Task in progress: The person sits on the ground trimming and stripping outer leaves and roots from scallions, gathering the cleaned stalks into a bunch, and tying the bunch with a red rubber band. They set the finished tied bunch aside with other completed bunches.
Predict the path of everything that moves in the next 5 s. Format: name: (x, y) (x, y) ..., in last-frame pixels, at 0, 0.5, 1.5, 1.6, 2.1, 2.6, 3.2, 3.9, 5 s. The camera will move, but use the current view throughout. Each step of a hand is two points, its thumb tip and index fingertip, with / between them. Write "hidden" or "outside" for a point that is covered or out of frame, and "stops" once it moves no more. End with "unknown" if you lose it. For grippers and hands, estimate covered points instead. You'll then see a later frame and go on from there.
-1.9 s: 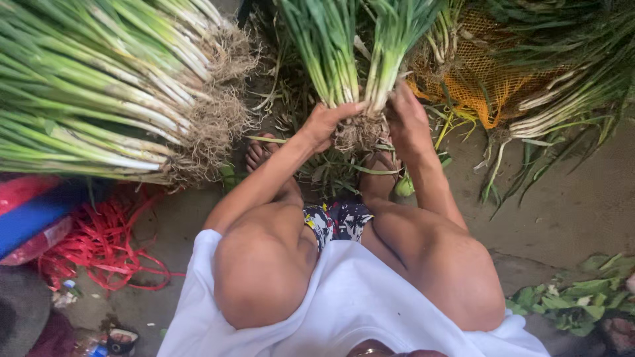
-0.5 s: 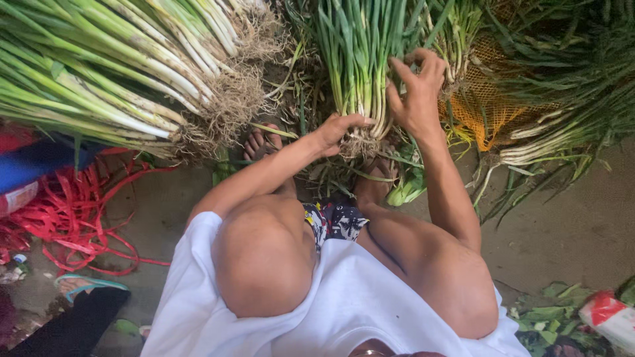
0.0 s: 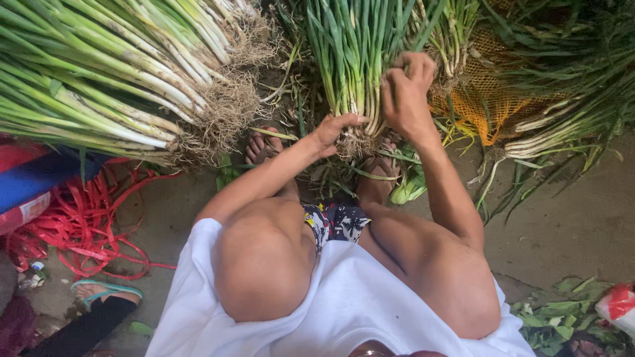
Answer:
large bunch of scallions: (355, 67) (372, 36) outside (37, 7) outside outside hidden hidden hidden
leafy bunch of scallions: (453, 35) (453, 35) (453, 35) (453, 35) (453, 35) (453, 35) (453, 35) (421, 47) (365, 45)
left hand: (358, 118)/(371, 119) (378, 128)/(384, 122) outside outside outside outside (365, 106)/(378, 81) (362, 102)/(367, 95) (355, 71)/(360, 76)
right hand: (381, 87)/(384, 83) (365, 112)/(375, 89) (119, 79)/outside (123, 85)/outside (144, 79)/outside outside (484, 100)/(492, 93) (409, 106)/(431, 94) (362, 162)/(363, 156)

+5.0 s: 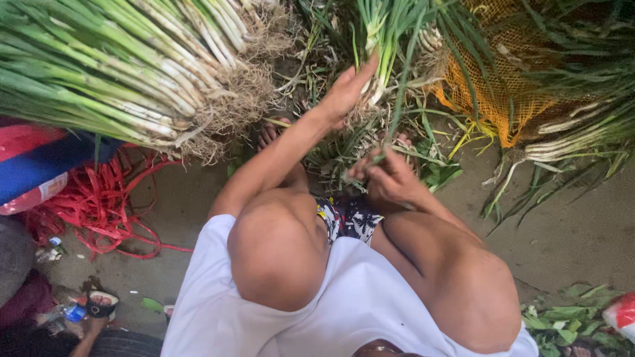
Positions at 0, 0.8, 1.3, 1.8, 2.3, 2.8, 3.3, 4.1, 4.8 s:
leafy bunch of scallions: (387, 40) (404, 50) (392, 48) (395, 49) (392, 51) (387, 48) (401, 45) (404, 62) (366, 42)
left hand: (374, 66)/(378, 71) (379, 83)/(384, 74) (372, 79)/(371, 75) (375, 80)/(378, 75) (371, 76)/(376, 72) (374, 68)/(375, 67) (382, 88)/(382, 71) (370, 75)/(381, 77) (339, 73)/(388, 66)
right hand: (376, 162)/(378, 156) (369, 187)/(364, 171) (416, 57)/(413, 45) (409, 62)/(415, 43) (395, 105)/(393, 103) (353, 170)/(347, 156) (404, 39)/(410, 34) (342, 198)/(333, 188) (354, 184)/(353, 153)

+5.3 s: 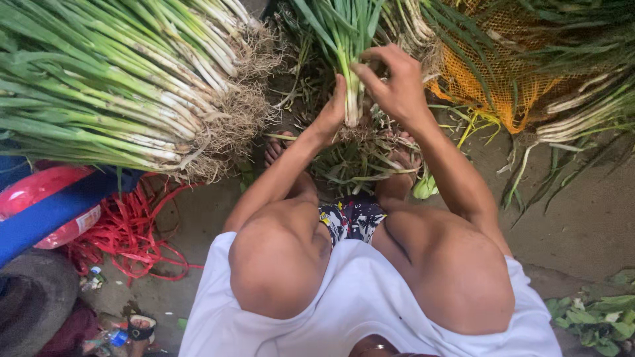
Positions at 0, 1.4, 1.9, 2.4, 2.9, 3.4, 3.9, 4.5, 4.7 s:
leafy bunch of scallions: (349, 50) (349, 53) (368, 65) (371, 63) (372, 65) (373, 69) (371, 66) (360, 71) (373, 81)
left hand: (344, 73)/(373, 88) (378, 111)/(386, 97) (377, 118)/(381, 106) (378, 120)/(380, 109) (371, 123)/(370, 114) (376, 121)/(374, 113) (378, 121)/(379, 114) (376, 129)/(377, 119) (374, 136)/(376, 126)
right hand: (358, 70)/(364, 59) (437, 111)/(442, 89) (406, 101)/(418, 81) outside/(429, 6) outside/(530, 2) (400, 85)/(405, 84) (397, 105)/(398, 100) (388, 77)/(405, 75) (468, 49)/(466, 46)

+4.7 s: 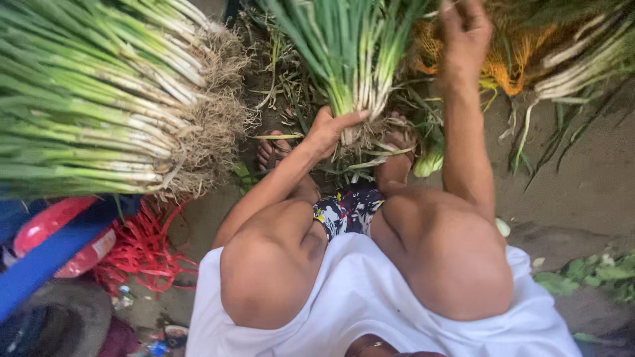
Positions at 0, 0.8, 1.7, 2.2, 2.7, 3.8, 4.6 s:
leafy bunch of scallions: (352, 60) (347, 37) (330, 25) outside (348, 9) outside (24, 131)
left hand: (363, 117)/(364, 106) (369, 115)/(370, 102) (369, 88)/(370, 74) (386, 49)/(390, 38) (377, 99)/(369, 81) (111, 139)/(87, 109) (86, 88)/(86, 77)
right hand: (446, 6)/(444, 4) (383, 71)/(385, 55) outside outside (420, 52)/(407, 58) (10, 21)/outside (156, 179)/(132, 107)

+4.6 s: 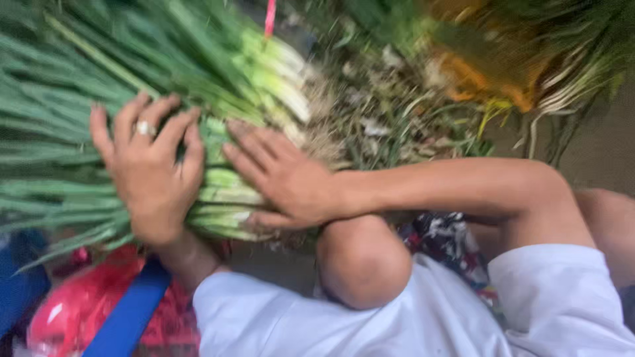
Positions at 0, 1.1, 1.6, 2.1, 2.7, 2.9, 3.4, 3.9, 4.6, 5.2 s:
leafy bunch of scallions: (169, 178) (183, 215) stops
small bunch of thin scallions: hidden (412, 53) (395, 64) (386, 73) (395, 68) (395, 70) (376, 70) (369, 71) (380, 86) (366, 77)
left hand: (190, 134)/(192, 123) (425, 96)/(419, 78) (406, 105)/(397, 92) (371, 96)/(383, 99) (392, 104)/(396, 107) (389, 104)/(395, 113) (374, 93)/(381, 109) (358, 94)/(377, 101) (364, 98)/(382, 117) (354, 88)/(374, 96)
right hand: (256, 218)/(239, 148) (419, 103)/(416, 93) (417, 83)/(421, 62) (453, 209)/(446, 208) (421, 70)/(425, 48) (418, 79)/(420, 67) (403, 190)/(401, 188) (416, 93)/(409, 79) (394, 81)/(399, 71) (408, 184)/(403, 180)

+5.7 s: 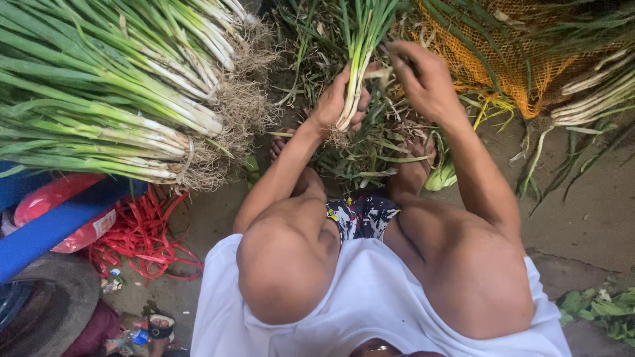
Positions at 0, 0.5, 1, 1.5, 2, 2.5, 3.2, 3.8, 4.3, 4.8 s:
small bunch of thin scallions: (359, 60) (361, 64) (365, 65) (346, 58) (313, 12) (314, 34) (342, 48) (358, 63) (352, 58) (351, 58)
bunch of white-stemmed scallions: (597, 99) (597, 99) (597, 99) (597, 99) (597, 99) (627, 113) (371, 45) (384, 62) (380, 57) (377, 53)
left hand: (345, 66)/(373, 69) (341, 70)/(366, 94) (359, 81)/(373, 99) (346, 63)/(360, 75) (326, 74)/(330, 85) (330, 82)/(334, 98) (387, 78)/(396, 74) (384, 98)/(395, 90) (375, 89)/(386, 81) (373, 87)/(385, 78)
right hand: (394, 64)/(389, 48) (367, 73)/(371, 72) (368, 93)/(373, 92) (350, 166)/(352, 162) (406, 131)/(411, 100) (595, 114)/(574, 105) (386, 97)/(403, 66) (400, 59)/(406, 34) (387, 187)/(386, 185) (394, 36)/(394, 19)

